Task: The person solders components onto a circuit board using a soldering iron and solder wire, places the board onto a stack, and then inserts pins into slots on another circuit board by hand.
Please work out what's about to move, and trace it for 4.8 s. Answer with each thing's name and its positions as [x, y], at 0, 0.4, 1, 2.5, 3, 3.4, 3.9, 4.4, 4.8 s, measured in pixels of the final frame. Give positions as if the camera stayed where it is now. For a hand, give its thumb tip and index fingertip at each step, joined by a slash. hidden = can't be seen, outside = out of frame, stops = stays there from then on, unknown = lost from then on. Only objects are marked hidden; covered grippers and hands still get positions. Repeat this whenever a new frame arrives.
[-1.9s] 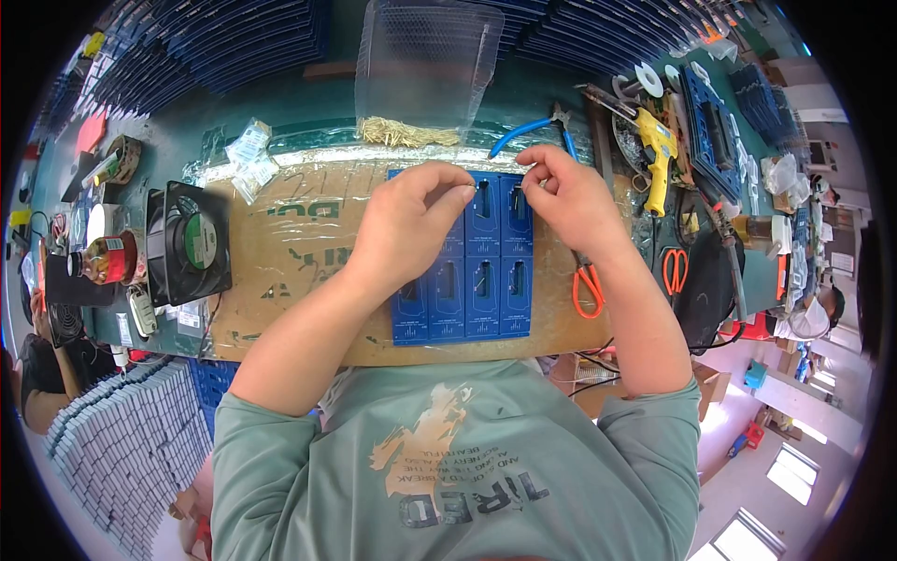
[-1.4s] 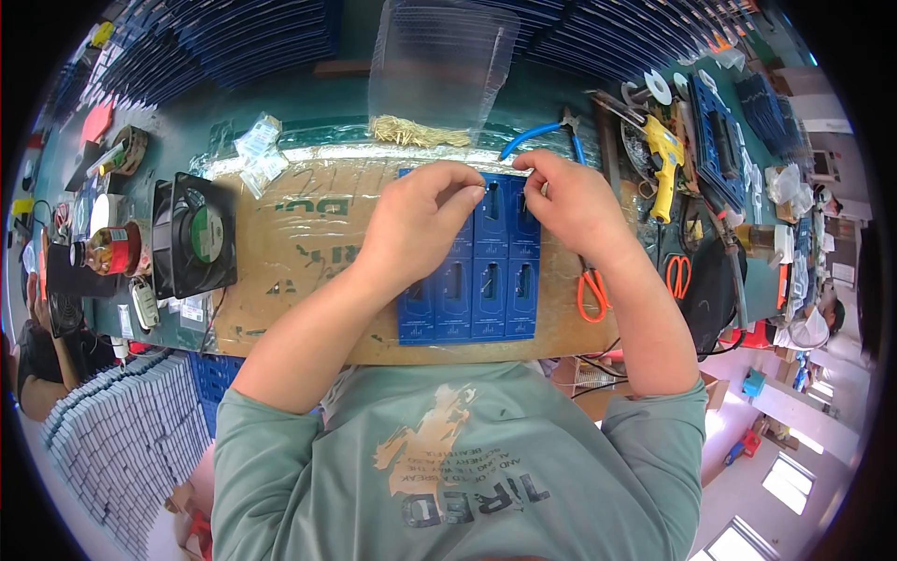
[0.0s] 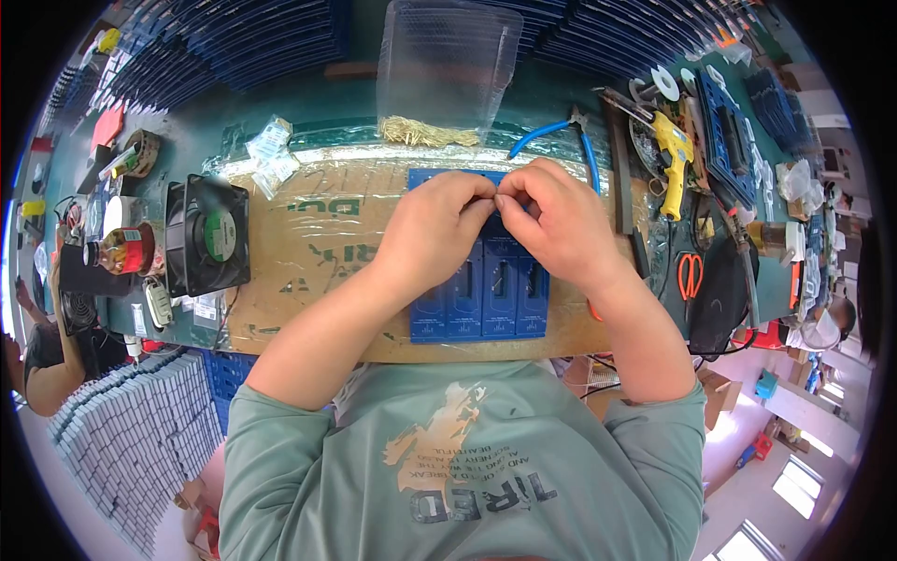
thin brass pin: hidden [500, 191] [535, 200] [534, 211] [531, 204] [529, 204] [530, 202] hidden hidden
right hand: [503, 202]/[509, 195] [509, 196]/[512, 190] [541, 205]/[544, 201] [539, 222]/[545, 215] [536, 209]/[541, 205] [536, 216]/[536, 208] [537, 233]/[532, 209] [508, 214]/[514, 199] [510, 215]/[517, 208]

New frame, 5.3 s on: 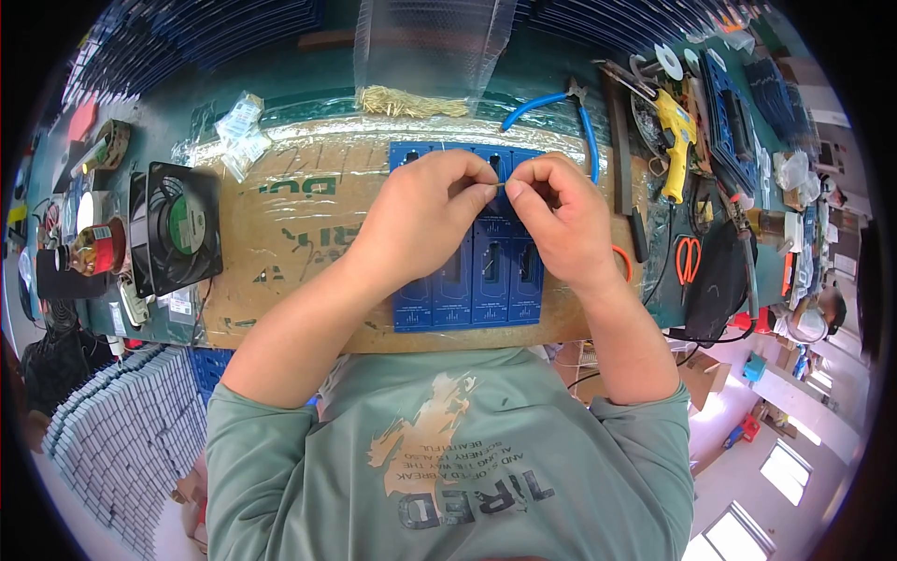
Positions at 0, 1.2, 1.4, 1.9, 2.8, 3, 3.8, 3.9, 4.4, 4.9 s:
small bunch of brass pins: [496, 185] [490, 180] [491, 177] [482, 159] [481, 158] [482, 157] [483, 166] [483, 166] [472, 148] [474, 148]
thin brass pin: [502, 184] [495, 179] [495, 178] [539, 153] [529, 159] [528, 156] hidden hidden hidden hidden
left hand: [488, 190]/[484, 182] [485, 185]/[481, 180] [486, 183]/[482, 178] [477, 165]/[474, 159] [473, 163]/[472, 157] [473, 163]/[472, 155] [477, 170]/[474, 162] [478, 170]/[474, 163] [464, 153]/[463, 146] [465, 155]/[464, 146]
right hand: [510, 189]/[512, 185] [497, 183]/[497, 179] [501, 180]/[496, 178] [550, 155]/[540, 149] [537, 170]/[526, 149] [534, 169]/[525, 148] [497, 170]/[502, 156] [497, 168]/[500, 157] [506, 176]/[504, 177] [503, 175]/[503, 179]

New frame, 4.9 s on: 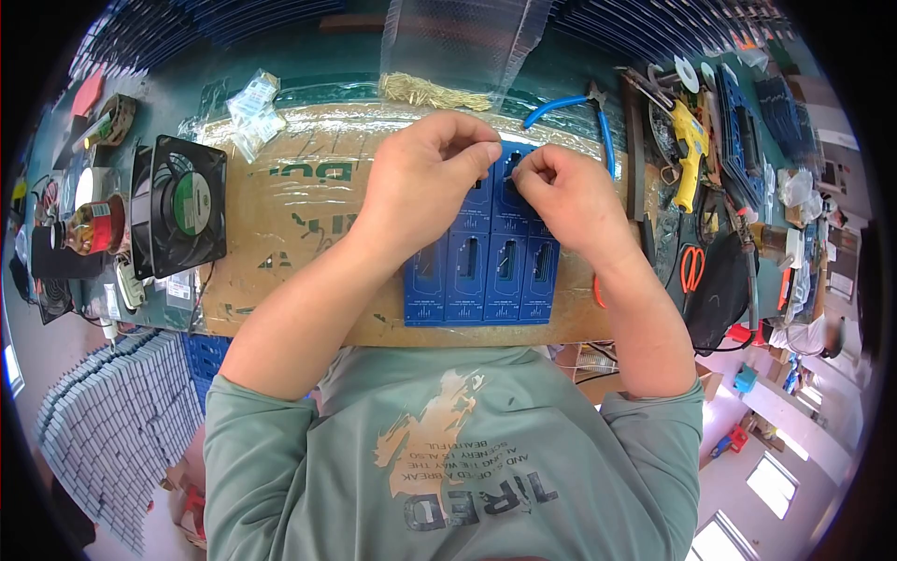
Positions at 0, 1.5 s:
right hand: [524, 173]/[523, 177] [515, 189]/[516, 181]

